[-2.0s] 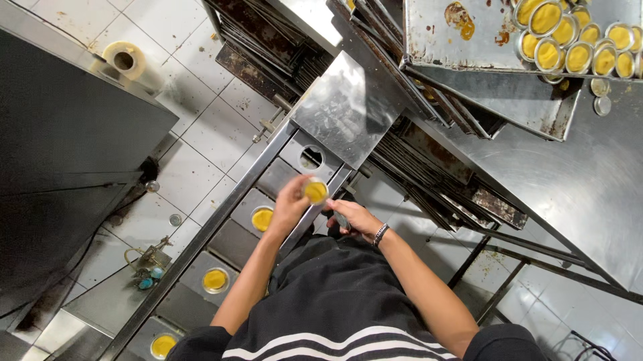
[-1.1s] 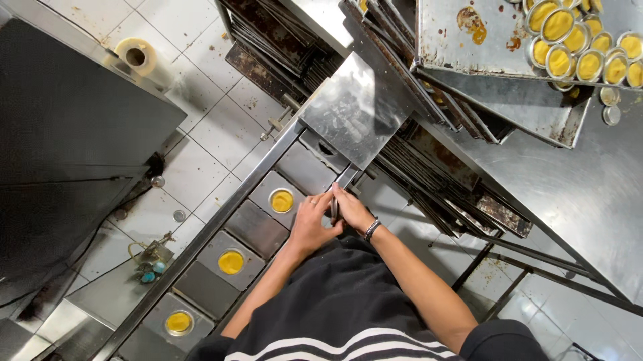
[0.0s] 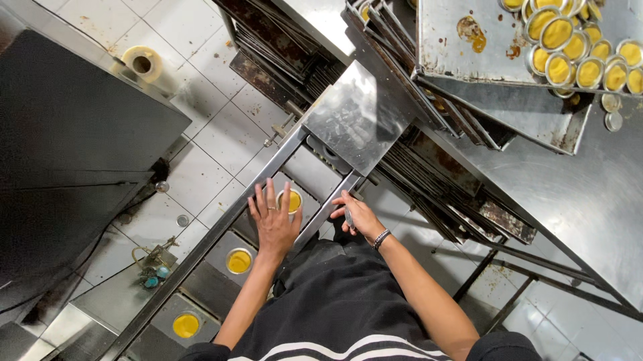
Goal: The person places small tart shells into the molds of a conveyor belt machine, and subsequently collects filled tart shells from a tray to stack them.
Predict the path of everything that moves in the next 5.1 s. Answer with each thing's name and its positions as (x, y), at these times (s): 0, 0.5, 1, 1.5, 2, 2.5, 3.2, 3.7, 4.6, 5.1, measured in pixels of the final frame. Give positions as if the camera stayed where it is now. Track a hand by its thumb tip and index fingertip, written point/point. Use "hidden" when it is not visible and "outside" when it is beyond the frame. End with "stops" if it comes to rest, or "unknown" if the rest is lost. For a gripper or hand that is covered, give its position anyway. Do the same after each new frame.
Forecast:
yellow tart shell in metal tin: (289, 202) (273, 236) (273, 236) hidden hidden hidden hidden hidden hidden hidden
yellow tart shell in metal tin: (349, 217) (327, 212) (298, 189) hidden hidden hidden hidden hidden hidden hidden
left hand: (301, 212)/(288, 188) (343, 232)/(327, 201) (307, 205)/(289, 182) (307, 187)/(285, 167) (483, 67)/(481, 41) (551, 50)/(552, 4) (509, 59)/(539, 31) outside (484, 8)/outside outside
right hand: (344, 195)/(334, 208) (333, 191)/(319, 205) (349, 190)/(335, 200) (468, 164)/(453, 160) (616, 36)/(631, 41) outside outside (593, 6)/outside outside (533, 0)/outside

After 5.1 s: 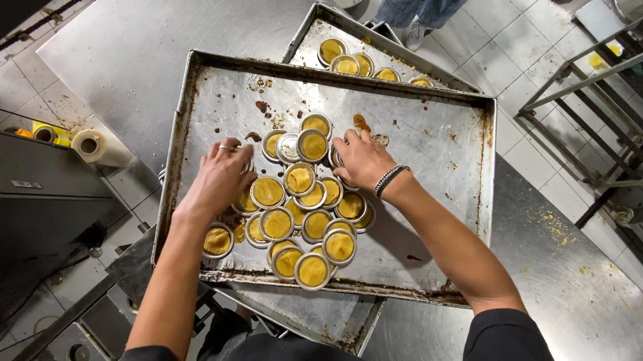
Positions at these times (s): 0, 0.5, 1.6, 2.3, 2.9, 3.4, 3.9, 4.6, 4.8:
short stack of tart tins: (246, 165) (207, 198) (304, 173) (270, 225) (212, 236) (139, 251) outside outside outside
tall stack of tart tins: (339, 157) (355, 179) (360, 175) (375, 213) (341, 249) (407, 206) outside outside outside
left hand: (250, 181)/(254, 159) (207, 223)/(213, 187) (289, 206)/(318, 180) (252, 250)/(286, 229) (267, 232)/(276, 221) (161, 282)/(156, 229) outside outside outside
right hand: (338, 177)/(338, 148) (370, 199)/(345, 179) (359, 195)/(359, 162) (376, 242)/(368, 201) (345, 275)/(335, 230) (402, 190)/(400, 179) outside/(53, 343) outside outside

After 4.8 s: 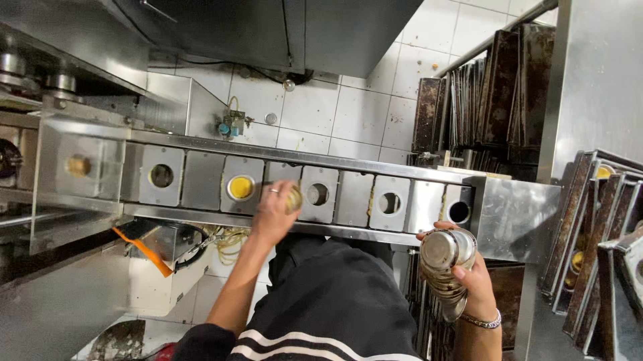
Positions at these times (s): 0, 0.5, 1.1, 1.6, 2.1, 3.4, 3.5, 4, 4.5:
short stack of tart tins: (290, 199) (219, 188) (227, 188) (214, 182) (265, 184) (330, 191) (327, 189) (298, 192) (273, 196)
tall stack of tart tins: (446, 267) (447, 267) (430, 257) (432, 263) (423, 264) (427, 268) (430, 272) (382, 207) (346, 203)
left hand: (298, 214)/(291, 186) (238, 198)/(216, 176) (241, 204)/(226, 178) (236, 194)/(215, 171) (280, 201)/(266, 177) (344, 211)/(334, 182) (345, 210)/(332, 182) (316, 204)/(301, 185) (294, 204)/(283, 189)
right hand: (455, 272)/(437, 231) (453, 272)/(439, 231) (436, 261)/(423, 225) (436, 267)/(426, 230) (428, 270)/(417, 233) (429, 282)/(418, 237) (433, 284)/(422, 239) (361, 219)/(382, 197) (336, 226)/(352, 194)

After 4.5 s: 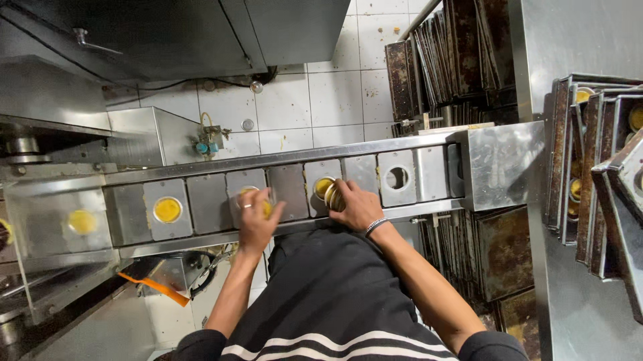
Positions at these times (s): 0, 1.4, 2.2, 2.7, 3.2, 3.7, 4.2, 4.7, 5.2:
short stack of tart tins: (261, 207) (239, 207) (213, 216) (211, 219) (213, 221) (210, 216) (216, 212) (214, 217) (209, 217)
tall stack of tart tins: (335, 196) (385, 179) (408, 175) (446, 173) (427, 178) (455, 188) (437, 177) (403, 184) (443, 177)
left hand: (284, 209)/(269, 197) (253, 208)/(238, 199) (222, 209)/(205, 205) (218, 211)/(200, 207) (217, 214)/(205, 211) (215, 209)/(202, 205) (222, 207)/(208, 204) (218, 209)/(204, 206) (213, 210)/(197, 207)
right hand: (330, 220)/(339, 185) (371, 194)/(392, 178) (389, 184)/(415, 172) (423, 169)/(457, 174) (411, 175)/(435, 177) (446, 175)/(465, 188) (417, 171)/(446, 175) (385, 187)/(409, 174) (421, 172)/(448, 169)

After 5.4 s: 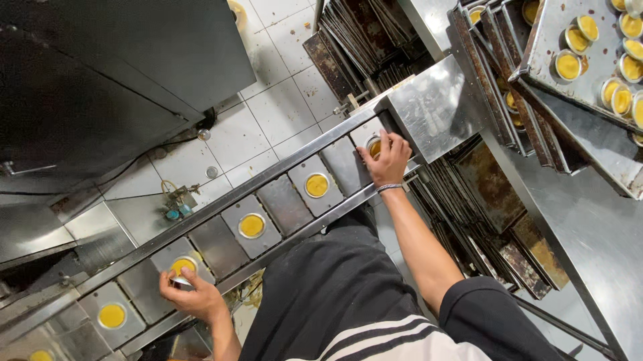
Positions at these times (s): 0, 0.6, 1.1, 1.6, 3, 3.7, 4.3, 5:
short stack of tart tins: (182, 282) (183, 282) (186, 276) (185, 281) (189, 275) (204, 258) (386, 155) (390, 138)
tall stack of tart tins: (377, 148) (351, 167) (382, 144) (364, 169) (366, 163) (376, 150) hidden hidden
left hand: (182, 274)/(166, 277) (182, 273)/(169, 278) (184, 269)/(170, 273) (184, 272)/(175, 277) (188, 265)/(174, 269) (205, 247)/(189, 249) (389, 171)/(385, 150) (392, 139)/(371, 122)
right hand: (359, 151)/(383, 135) (337, 170)/(359, 164) (364, 147)/(387, 135) (353, 172)/(366, 162) (353, 171)/(372, 154) (364, 163)/(385, 149) (580, 108)/(592, 103) (609, 56)/(623, 16)

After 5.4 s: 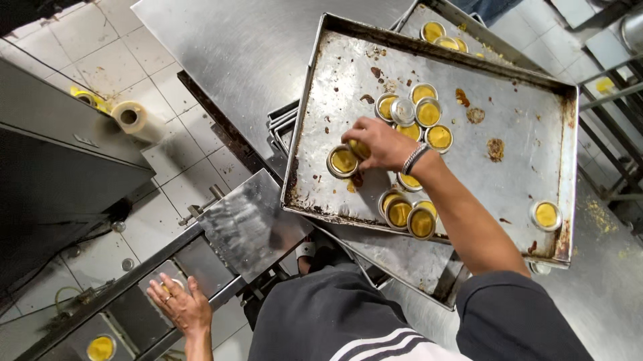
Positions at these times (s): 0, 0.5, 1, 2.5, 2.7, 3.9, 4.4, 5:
short stack of tart tins: (171, 289) (156, 306) hidden hidden hidden hidden hidden hidden
stack of yellow tart tins: (358, 149) (389, 179) (424, 220) (428, 179) (450, 182) (426, 122) (469, 167) (464, 167)
small stack of tart tins: (402, 110) (402, 110) (402, 110) hidden (405, 117) (375, 111) (402, 119) (423, 100)
yellow tart shell in metal tin: (399, 213) (399, 213) (402, 208) (358, 159) stops
left hand: (191, 282)/(160, 278) (214, 277)/(190, 270) (402, 228)/(418, 206) (402, 136)/(413, 114) (397, 132)/(400, 121) (373, 137)/(388, 107) (395, 145)/(416, 116) (406, 118)/(430, 97)
right hand: (359, 176)/(344, 147) (383, 207)/(374, 171) (413, 239)/(422, 207) (419, 200)/(429, 173) (436, 196)/(446, 169) (423, 140)/(434, 109) (455, 179)/(477, 167) (447, 181)/(473, 165)

